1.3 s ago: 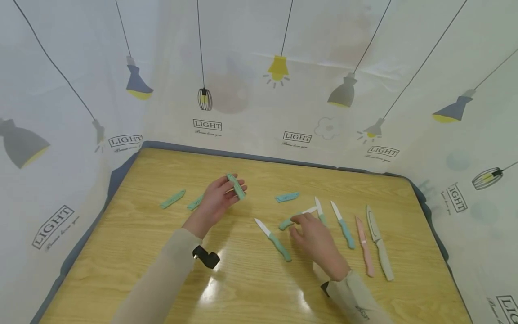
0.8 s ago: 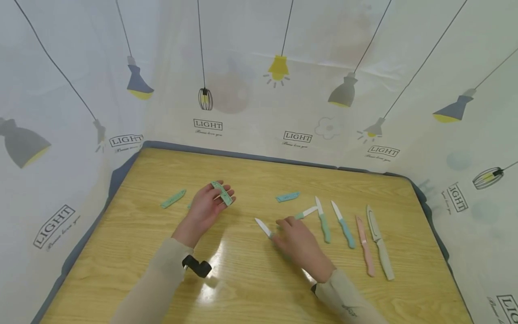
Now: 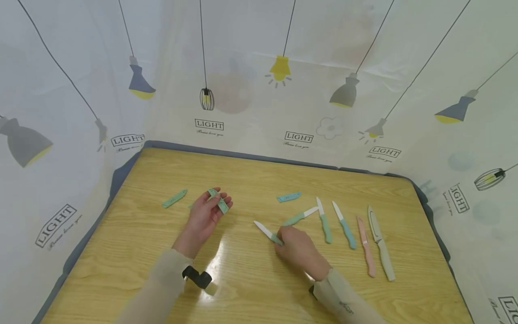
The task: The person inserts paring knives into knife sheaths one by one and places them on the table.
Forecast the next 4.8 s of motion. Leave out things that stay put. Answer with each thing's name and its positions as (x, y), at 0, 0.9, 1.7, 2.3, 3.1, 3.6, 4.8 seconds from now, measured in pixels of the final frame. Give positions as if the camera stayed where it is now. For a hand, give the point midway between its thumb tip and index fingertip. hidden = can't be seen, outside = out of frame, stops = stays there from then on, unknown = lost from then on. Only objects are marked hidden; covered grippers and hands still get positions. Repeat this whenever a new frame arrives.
green knife sheath: (219, 201) (232, 201) (242, 203) (242, 204) (248, 208) (251, 209) (253, 214)
green-handled paring knife: (274, 238) (282, 226) (277, 228) (276, 227) (274, 227) (272, 225) (270, 226)
left hand: (223, 190) (234, 191) (244, 194) (245, 196) (251, 199) (253, 201) (254, 203)
right hand: (277, 239) (281, 226) (277, 228) (275, 227) (273, 227) (271, 224) (269, 226)

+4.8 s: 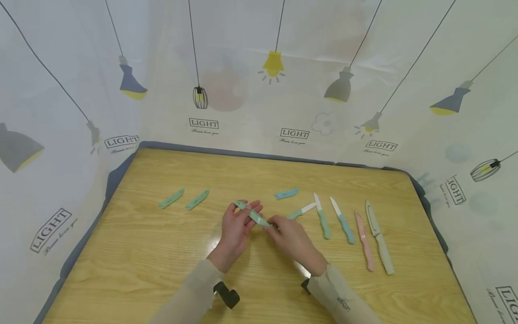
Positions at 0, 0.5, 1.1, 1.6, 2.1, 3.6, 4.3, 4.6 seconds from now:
green knife sheath: (250, 212) (251, 214) (284, 203) (333, 202) (351, 209) (347, 209) stops
green-handled paring knife: (266, 224) (264, 226) (294, 219) (339, 218) (357, 225) hidden hidden hidden
left hand: (250, 201) (252, 202) (248, 202) (226, 197) (220, 199) (216, 201) (267, 186) (281, 187)
right hand: (266, 224) (267, 227) (296, 223) (337, 221) (352, 230) (337, 229) (342, 214) (342, 213)

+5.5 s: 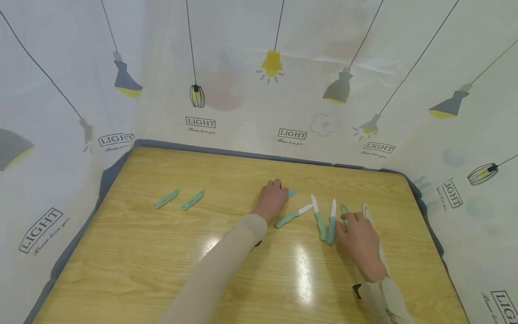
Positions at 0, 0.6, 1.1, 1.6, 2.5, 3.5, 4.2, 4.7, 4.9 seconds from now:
blue knife sheath: (290, 193) (277, 182) (256, 182) (234, 188) (222, 199) (222, 204) (226, 206) (230, 207) (232, 208)
blue-handled paring knife: (333, 221) (333, 221) (333, 218) (332, 219) (329, 221) (319, 215) (292, 221) (277, 226) (274, 227)
left hand: (285, 194) (275, 184) (258, 178) (238, 183) (226, 193) (226, 195) (230, 197) (235, 199) (236, 200)
right hand: (337, 217) (336, 215) (331, 215) (330, 223) (327, 224) (318, 211) (290, 219) (275, 224) (272, 225)

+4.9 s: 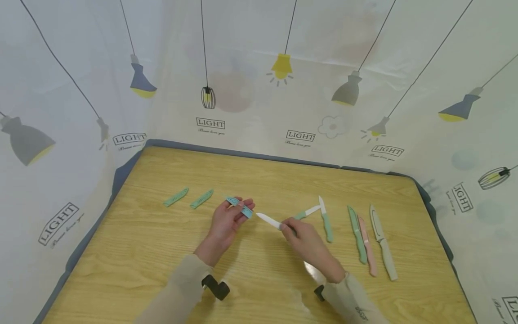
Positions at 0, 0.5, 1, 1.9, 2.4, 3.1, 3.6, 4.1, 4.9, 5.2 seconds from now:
blue knife sheath: (240, 207) (245, 208) (246, 209) (252, 211) (257, 215) (266, 211) (315, 205) (344, 210) (343, 218) (341, 219)
blue-handled paring knife: (282, 227) (279, 228) (276, 227) (272, 225) (270, 225) (278, 222) (322, 221) (348, 228) (348, 234) (347, 235)
left hand: (245, 199) (250, 200) (250, 201) (257, 203) (261, 205) (264, 201) (241, 197) (231, 197) (225, 198) (220, 197)
right hand: (280, 225) (277, 226) (275, 225) (271, 223) (270, 223) (283, 228) (319, 223) (343, 233) (344, 239) (342, 239)

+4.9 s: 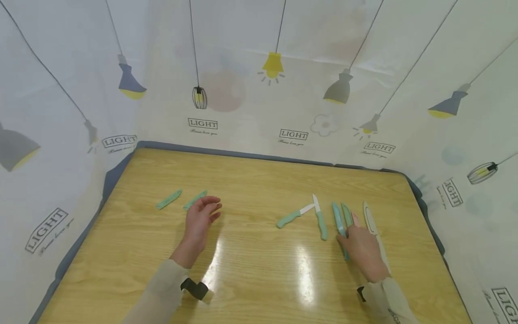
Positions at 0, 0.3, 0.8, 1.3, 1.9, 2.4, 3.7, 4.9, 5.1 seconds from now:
green knife sheath: (195, 200) (195, 200) (195, 200) (195, 200) (201, 195) (203, 194) (210, 200) (213, 207) (213, 207)
left hand: (219, 199) (214, 198) (194, 188) (203, 189) (205, 194) (204, 195) (216, 191) (219, 197) (219, 197)
right hand: (338, 237) (336, 236) (336, 218) (336, 212) (335, 212) (335, 213) (317, 210) (317, 220) (316, 220)

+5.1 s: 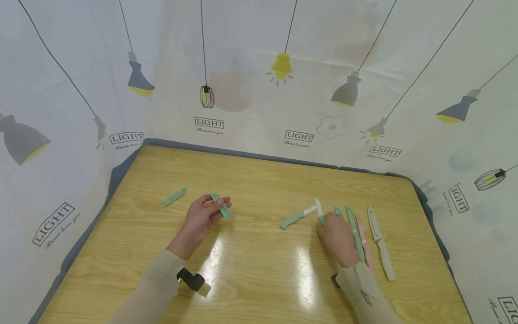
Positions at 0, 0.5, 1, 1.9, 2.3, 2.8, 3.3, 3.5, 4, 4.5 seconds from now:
green knife sheath: (221, 206) (221, 206) (224, 207) (239, 205) (240, 208) (243, 209) (244, 209) (244, 210) (244, 212) (248, 214)
green-handled paring knife: (322, 220) (327, 215) (318, 213) (296, 221) (282, 228) (278, 230) (278, 229) (277, 229) stops
left hand: (224, 196) (224, 197) (225, 197) (240, 196) (242, 198) (244, 199) (245, 200) (245, 201) (245, 203) (249, 205)
right hand: (320, 222) (324, 211) (315, 209) (290, 220) (279, 227) (275, 229) stops

